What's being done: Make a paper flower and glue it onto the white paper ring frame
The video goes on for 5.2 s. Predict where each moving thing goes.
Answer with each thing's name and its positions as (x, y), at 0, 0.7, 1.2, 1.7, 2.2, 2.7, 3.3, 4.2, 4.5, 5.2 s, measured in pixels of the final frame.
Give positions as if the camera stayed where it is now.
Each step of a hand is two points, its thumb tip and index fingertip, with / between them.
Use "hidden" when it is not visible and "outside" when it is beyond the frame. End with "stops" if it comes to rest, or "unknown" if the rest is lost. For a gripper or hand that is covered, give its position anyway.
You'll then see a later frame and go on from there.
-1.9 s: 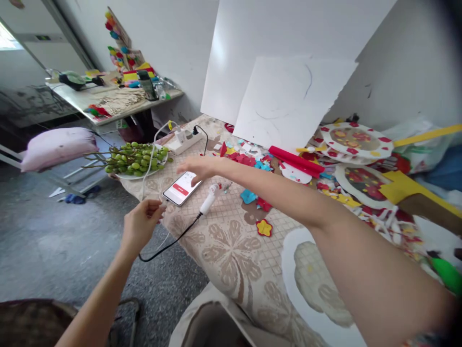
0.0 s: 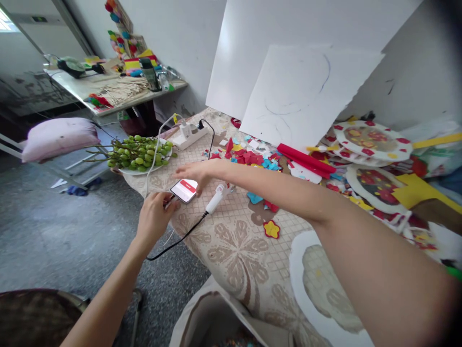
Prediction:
yellow and red paper flower: (271, 229) (271, 229) (271, 229) (271, 229) (271, 229) (271, 229) (276, 229) (302, 231) (305, 230) (300, 229)
left hand: (176, 200)/(173, 198) (205, 184)/(198, 163) (205, 183)/(197, 161) (254, 222)/(249, 197) (315, 289)/(318, 261) (307, 270)/(307, 248) (277, 228)/(272, 222) (301, 228)/(290, 227) (301, 226)/(293, 226) (292, 226)/(289, 221)

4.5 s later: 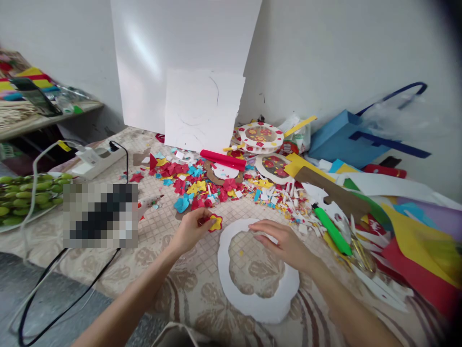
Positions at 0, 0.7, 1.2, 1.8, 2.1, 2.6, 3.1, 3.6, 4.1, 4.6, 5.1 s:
yellow and red paper flower: (215, 223) (212, 227) (212, 229) (211, 229) (211, 229) (209, 227) (210, 226) (204, 229) stops
small yellow paper piece: hidden hidden hidden hidden hidden (211, 169) (212, 178) (230, 163) (218, 189) (213, 192) (212, 190)
left hand: (216, 221)/(213, 223) (210, 224)/(211, 219) (209, 225)/(211, 220) (207, 225)/(210, 219) (207, 225)/(210, 219) (206, 225)/(210, 225) (208, 225)/(211, 225) (204, 211)/(207, 209) (217, 196)/(217, 199) (213, 197)/(211, 201) (209, 193)/(207, 199)
right hand: (258, 237)/(247, 229) (217, 201)/(212, 201) (208, 202)/(202, 200) (204, 174)/(200, 173) (206, 169)/(201, 167) (212, 172)/(211, 172) (212, 183)/(214, 183) (230, 170)/(232, 171) (222, 192)/(220, 195) (218, 195)/(217, 196) (214, 191)/(216, 194)

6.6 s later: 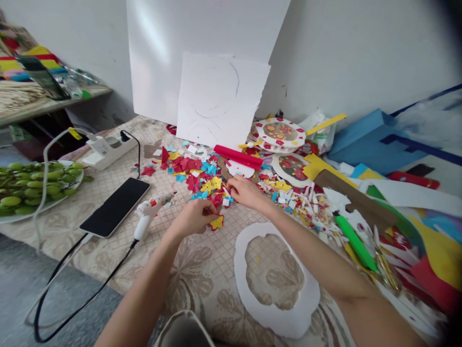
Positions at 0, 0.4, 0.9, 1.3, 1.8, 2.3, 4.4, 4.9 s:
white hot glue gun: (147, 212) (147, 212) (147, 212) (147, 212) (147, 212) (147, 212) hidden (200, 236)
yellow and red paper flower: (217, 222) (217, 222) (217, 222) (217, 222) (217, 222) (217, 222) (218, 234) (219, 235)
small yellow paper piece: hidden hidden hidden hidden (229, 216) (223, 225) hidden hidden
left hand: (216, 217)/(216, 218) (219, 215)/(216, 218) (222, 222)/(222, 225) (221, 221)/(222, 220) (220, 223)/(219, 219) (224, 225)/(218, 232) unknown
right hand: (232, 190)/(227, 192) (228, 191)/(225, 193) (236, 189)/(230, 188) (241, 199)/(236, 195) (237, 216)/(230, 210) (233, 228)/(224, 226) (231, 259)/(221, 260) (230, 260)/(220, 255)

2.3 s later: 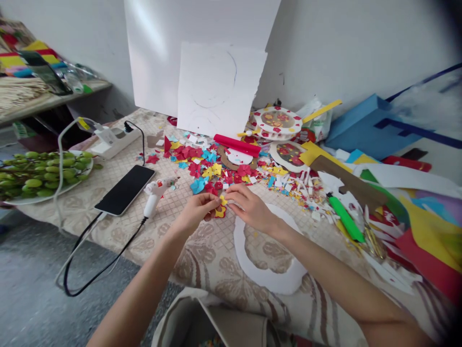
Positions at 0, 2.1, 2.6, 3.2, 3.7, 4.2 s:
white hot glue gun: (155, 193) hidden (203, 208) (208, 209) stops
right hand: (232, 203)/(224, 202) (231, 231)/(222, 232) stops

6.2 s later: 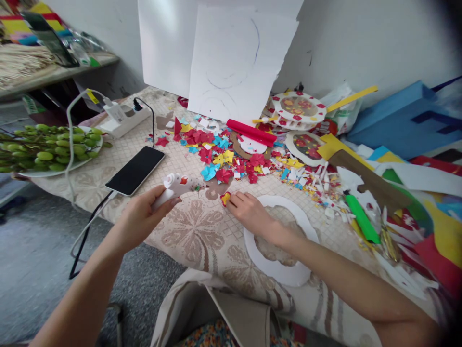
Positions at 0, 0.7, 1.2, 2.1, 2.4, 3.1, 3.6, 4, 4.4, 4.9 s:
white hot glue gun: hidden hidden (157, 176) hidden hidden (174, 173) stops
yellow and red paper flower: (226, 199) (227, 197) (226, 200) (230, 197) (252, 199) (257, 210) (254, 210) (258, 211) (257, 219) (255, 221)
right hand: (233, 207)/(230, 209) (239, 206)/(225, 200) (239, 207)/(226, 204) (246, 207)/(230, 197) (264, 208)/(254, 198) (272, 225)/(264, 209) (270, 231)/(262, 212) (278, 224)/(277, 200) (266, 216)/(265, 196) (263, 218)/(262, 198)

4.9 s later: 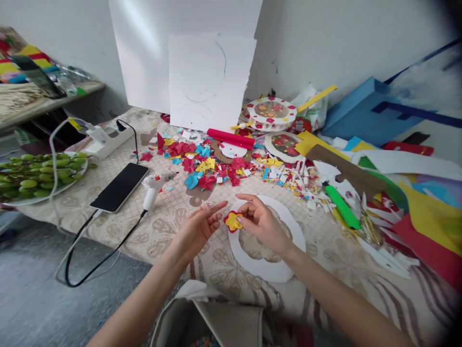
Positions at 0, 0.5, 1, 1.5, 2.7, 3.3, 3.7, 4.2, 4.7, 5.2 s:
yellow and red paper flower: (233, 222) (235, 214) (248, 182) (233, 200) (234, 208) (230, 202) (229, 204) (231, 203) stops
left hand: (216, 209)/(212, 211) (222, 226)/(222, 226) (180, 216)/(179, 225) (218, 210)/(216, 201) (228, 203)/(232, 216) (227, 204)/(229, 216) (230, 208)/(228, 216) (228, 210)/(230, 214) (229, 212)/(229, 216) (223, 210)/(224, 210)
right hand: (240, 218)/(238, 199) (241, 212)/(240, 194) (253, 180)/(256, 168) (238, 197)/(239, 184) (238, 198)/(237, 189) (239, 197)/(239, 189) (233, 204)/(233, 192) stops

